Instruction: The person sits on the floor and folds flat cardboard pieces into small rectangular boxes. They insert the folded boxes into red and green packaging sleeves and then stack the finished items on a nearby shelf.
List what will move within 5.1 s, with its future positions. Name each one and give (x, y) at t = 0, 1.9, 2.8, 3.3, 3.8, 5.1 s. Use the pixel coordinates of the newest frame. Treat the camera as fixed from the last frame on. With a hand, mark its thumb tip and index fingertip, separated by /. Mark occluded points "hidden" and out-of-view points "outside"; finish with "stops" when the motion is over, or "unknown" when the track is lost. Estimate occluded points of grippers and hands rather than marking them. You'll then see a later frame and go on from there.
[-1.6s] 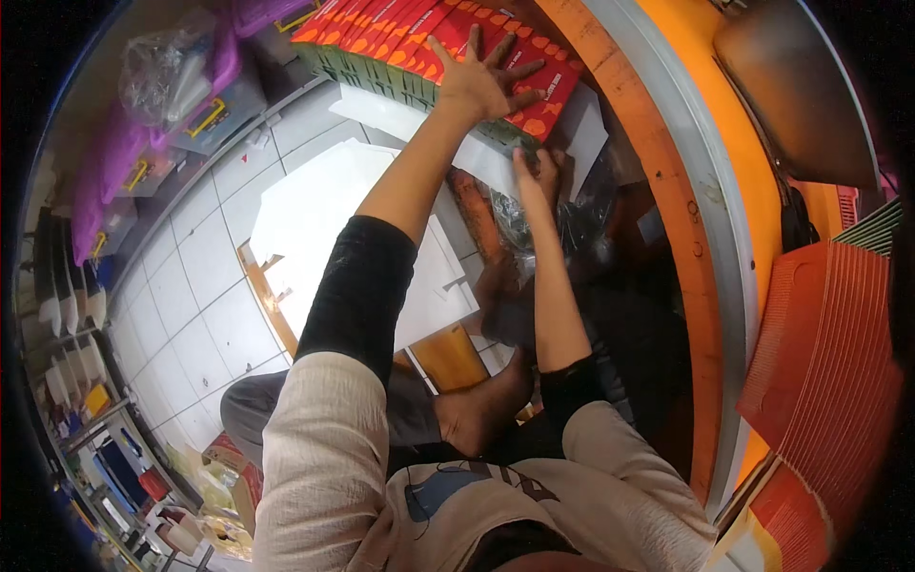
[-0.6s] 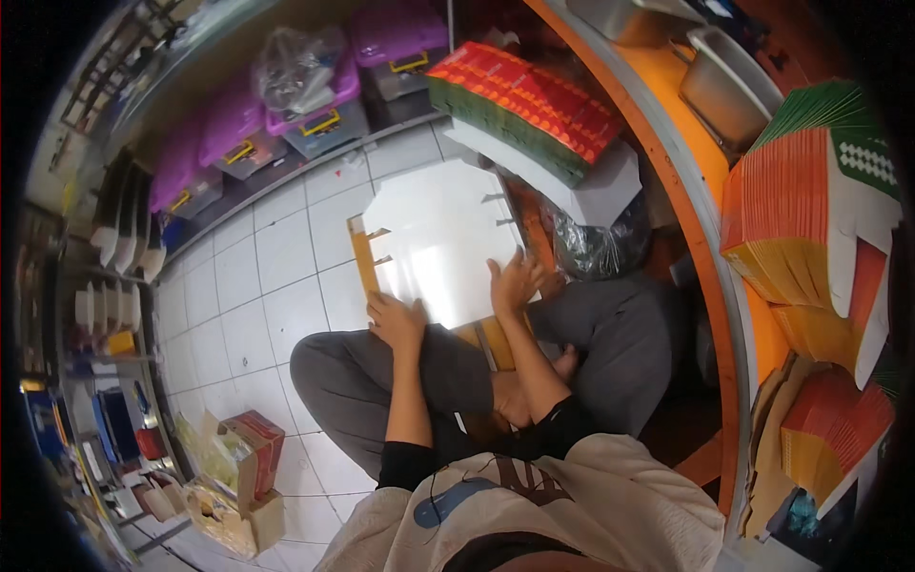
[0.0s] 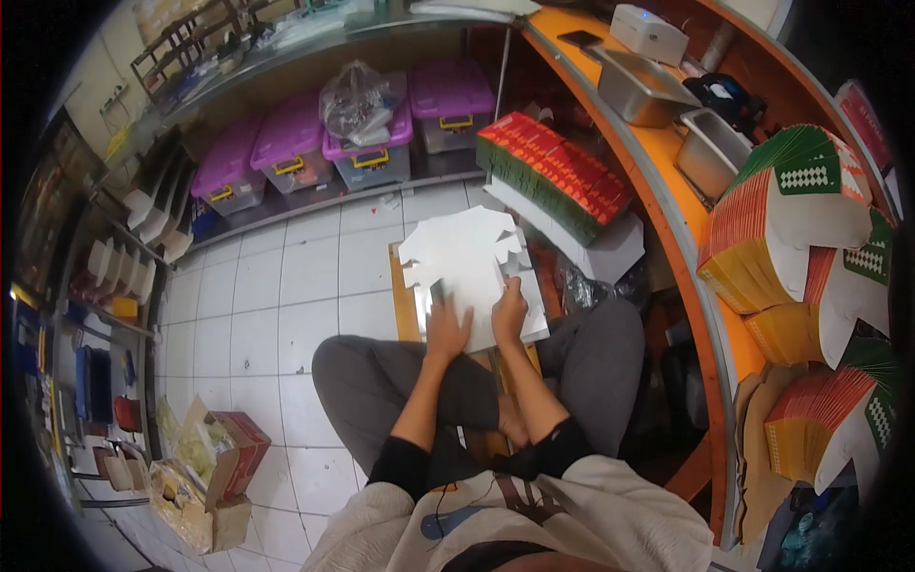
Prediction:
red and green cardboard box: (463, 275) (445, 305) (456, 312) (461, 314) (450, 324) (459, 327)
left hand: (471, 311)/(448, 294) (427, 292)/(446, 284) (423, 299)/(431, 312) (455, 314)/(459, 316) (429, 330)/(436, 316) (503, 334)/(496, 315)
right hand: (506, 295)/(506, 279) (463, 362)/(456, 328) (507, 341)/(497, 337) (503, 336)/(502, 336) (517, 345)/(500, 349) (516, 328)/(507, 332)

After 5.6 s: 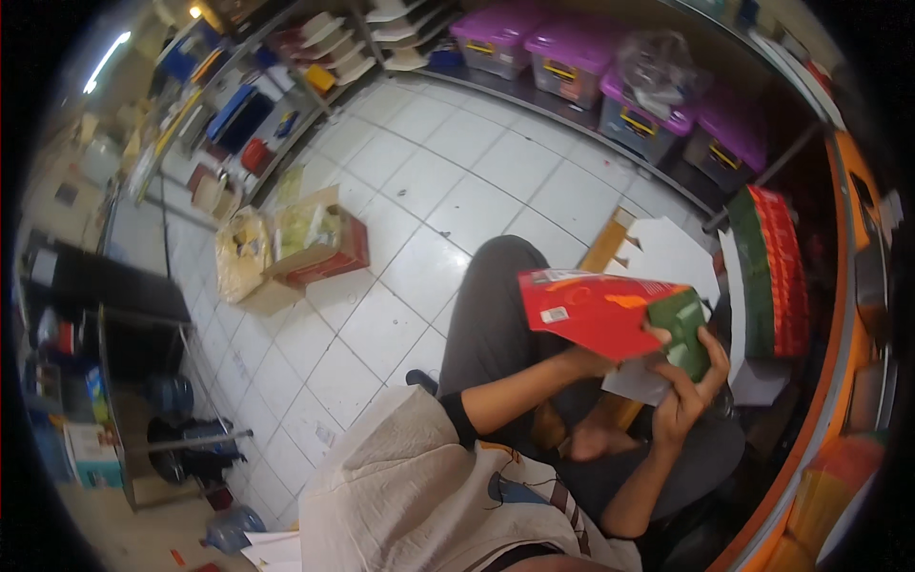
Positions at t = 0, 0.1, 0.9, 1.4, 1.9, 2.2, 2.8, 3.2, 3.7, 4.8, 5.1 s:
red and green cardboard box: (629, 322) (622, 322) (645, 310) (670, 291) (667, 287) (627, 257) (630, 298) (642, 305) (654, 321) (646, 280) (652, 287)
left hand: (657, 341)/(660, 325) (652, 331)/(654, 321) (602, 399)/(656, 334) (632, 236)/(639, 259) (670, 318)/(666, 313) (650, 301)/(655, 275) (632, 329)/(628, 321) (652, 325)/(654, 314) (661, 305)/(671, 317) (670, 299)/(673, 282) (674, 308)/(675, 299)
right hand: (663, 375)/(658, 367) (663, 374)/(655, 365) (685, 359)/(679, 353) (671, 377)/(671, 376) (665, 344)/(665, 339) (643, 350)/(649, 325) (678, 325)/(696, 303) (693, 326)/(700, 315) (695, 333)/(691, 307) (623, 350)/(693, 321) (640, 342)/(696, 333)

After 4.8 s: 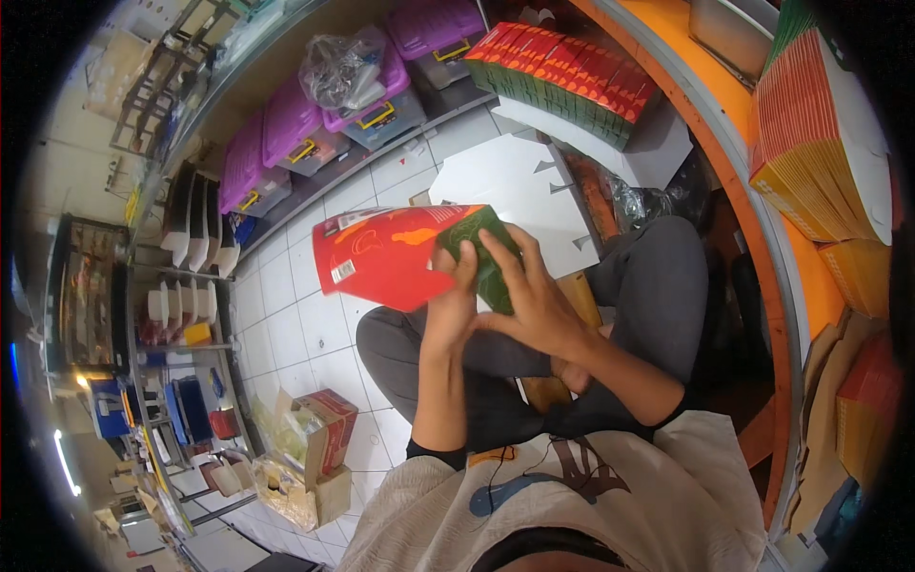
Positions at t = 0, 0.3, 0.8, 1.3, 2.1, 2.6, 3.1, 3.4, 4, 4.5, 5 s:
red and green cardboard box: (426, 257) (438, 253) (440, 252) (482, 265) (459, 285) (469, 278) (478, 251) (504, 234) (543, 231) (663, 140) (658, 130)
left hand: (461, 240)/(459, 220) (473, 241)/(477, 226) (459, 250)/(460, 246) (472, 337)/(487, 316) (491, 304)/(495, 288) (404, 330)/(386, 320) (479, 290)/(460, 273) (513, 321)/(490, 273) (448, 235)/(460, 192) (649, 93)/(643, 76) unknown
right hand: (476, 315)/(490, 234) (488, 289)/(501, 238) (496, 275)/(512, 239) (543, 202)/(541, 205) (499, 293)/(500, 274) (514, 259)/(532, 261) (509, 291)/(535, 296) (504, 306)/(527, 312) (619, 288)/(611, 257) (677, 181)/(682, 175) (646, 152)/(655, 145)

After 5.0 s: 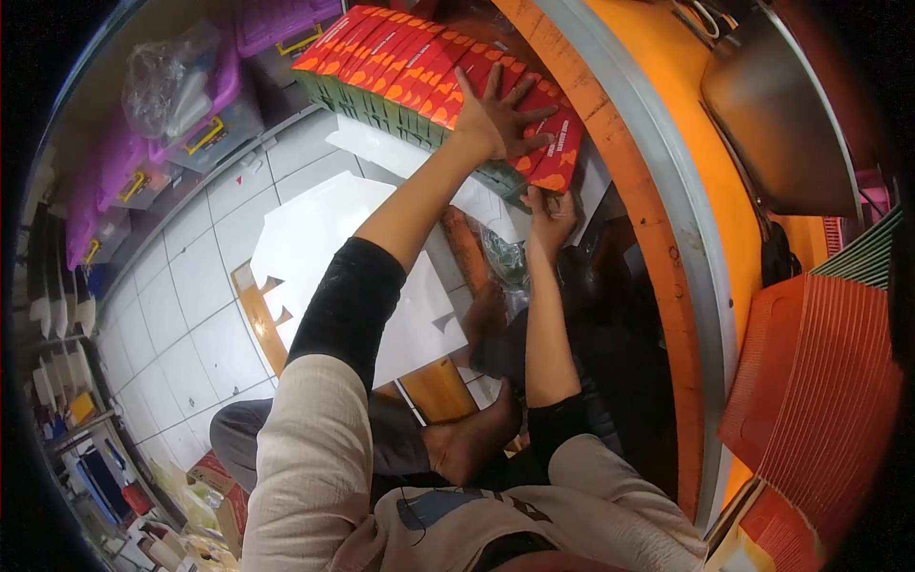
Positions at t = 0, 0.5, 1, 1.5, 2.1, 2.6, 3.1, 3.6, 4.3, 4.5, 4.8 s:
red and green cardboard box: (555, 162) (549, 160) (548, 162) (547, 163) (547, 179) stops
red and green cardboard box: (329, 243) (329, 243) (329, 243) (329, 243) (329, 243) (339, 292) (297, 310) (234, 450) (264, 450) (280, 448) (292, 473)
right hand: (533, 186)/(546, 176) (524, 181)/(530, 182) (507, 191)/(514, 205) (583, 146)/(588, 137) (446, 268)/(470, 246) (408, 284)/(410, 267) (372, 312)/(361, 294) (309, 467)/(289, 442) (333, 463)/(294, 459) (330, 445)/(294, 440) (339, 453)/(304, 452)

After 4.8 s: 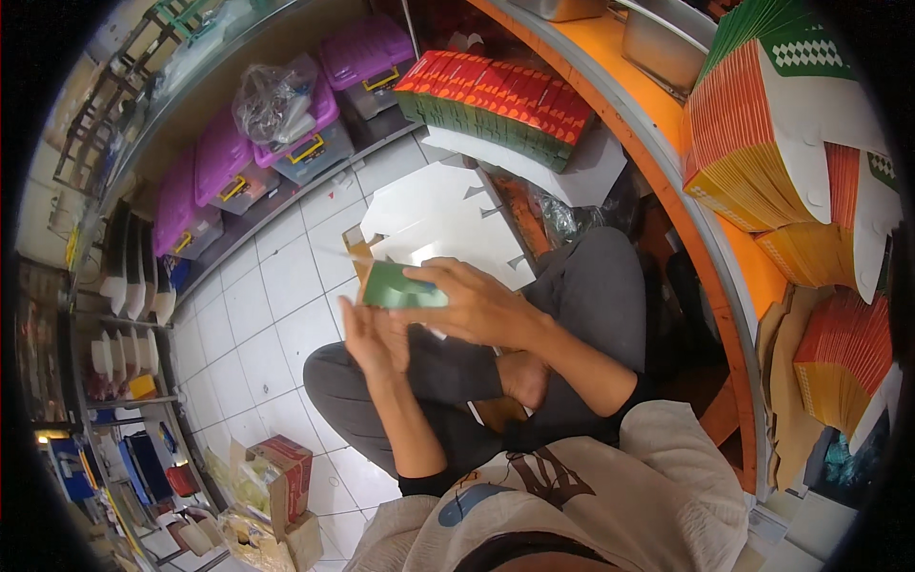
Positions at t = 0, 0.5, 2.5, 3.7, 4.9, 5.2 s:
red and green cardboard box: (403, 283) (411, 298) (418, 329) (410, 290) (534, 203) (617, 171)
left hand: (343, 296)/(375, 272) (382, 316)/(390, 325) (435, 345)/(447, 347) (392, 333)/(368, 310) (405, 226)/(430, 208) (573, 129)/(572, 115)
right hand: (432, 323)/(405, 311) (460, 325)/(446, 326) (447, 338)/(445, 320) (447, 315)/(464, 316) (581, 273)/(576, 253) (631, 214)/(634, 211)

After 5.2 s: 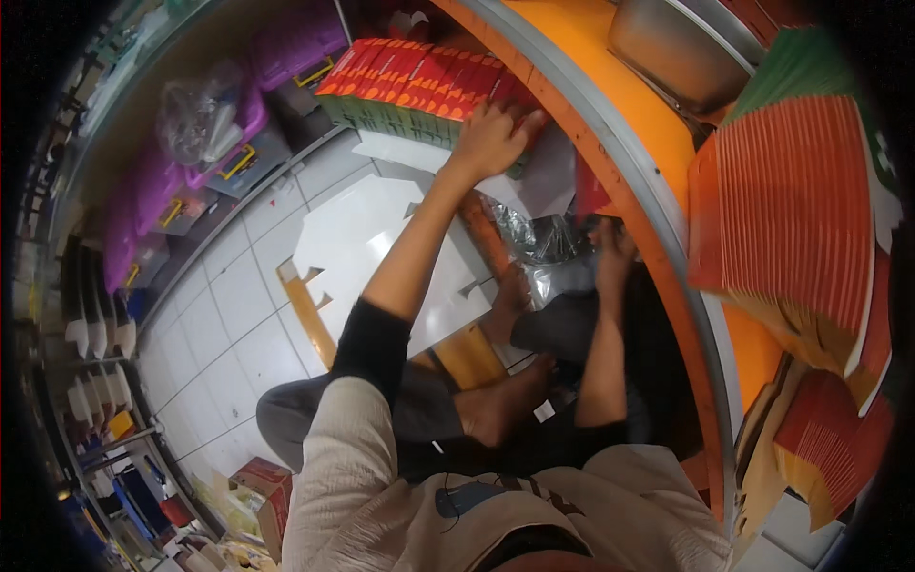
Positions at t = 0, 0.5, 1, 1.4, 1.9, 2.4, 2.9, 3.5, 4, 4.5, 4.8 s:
red and green cardboard box: (586, 186) (558, 147) (558, 145) (560, 147) (555, 148) (567, 151) (561, 146) (556, 148) (554, 156) stops
left hand: (532, 130)/(531, 110) (550, 126)/(544, 91) (545, 128)/(543, 95) unknown
right hand: (600, 224)/(604, 219) (549, 175)/(551, 172) (546, 157)/(555, 159) (541, 158)/(552, 167) (524, 167)/(540, 172) (541, 169)/(551, 164) (546, 166)/(554, 160) (542, 178)/(540, 178) (460, 262)/(483, 242) (450, 266)/(472, 249) (450, 268)/(463, 252)

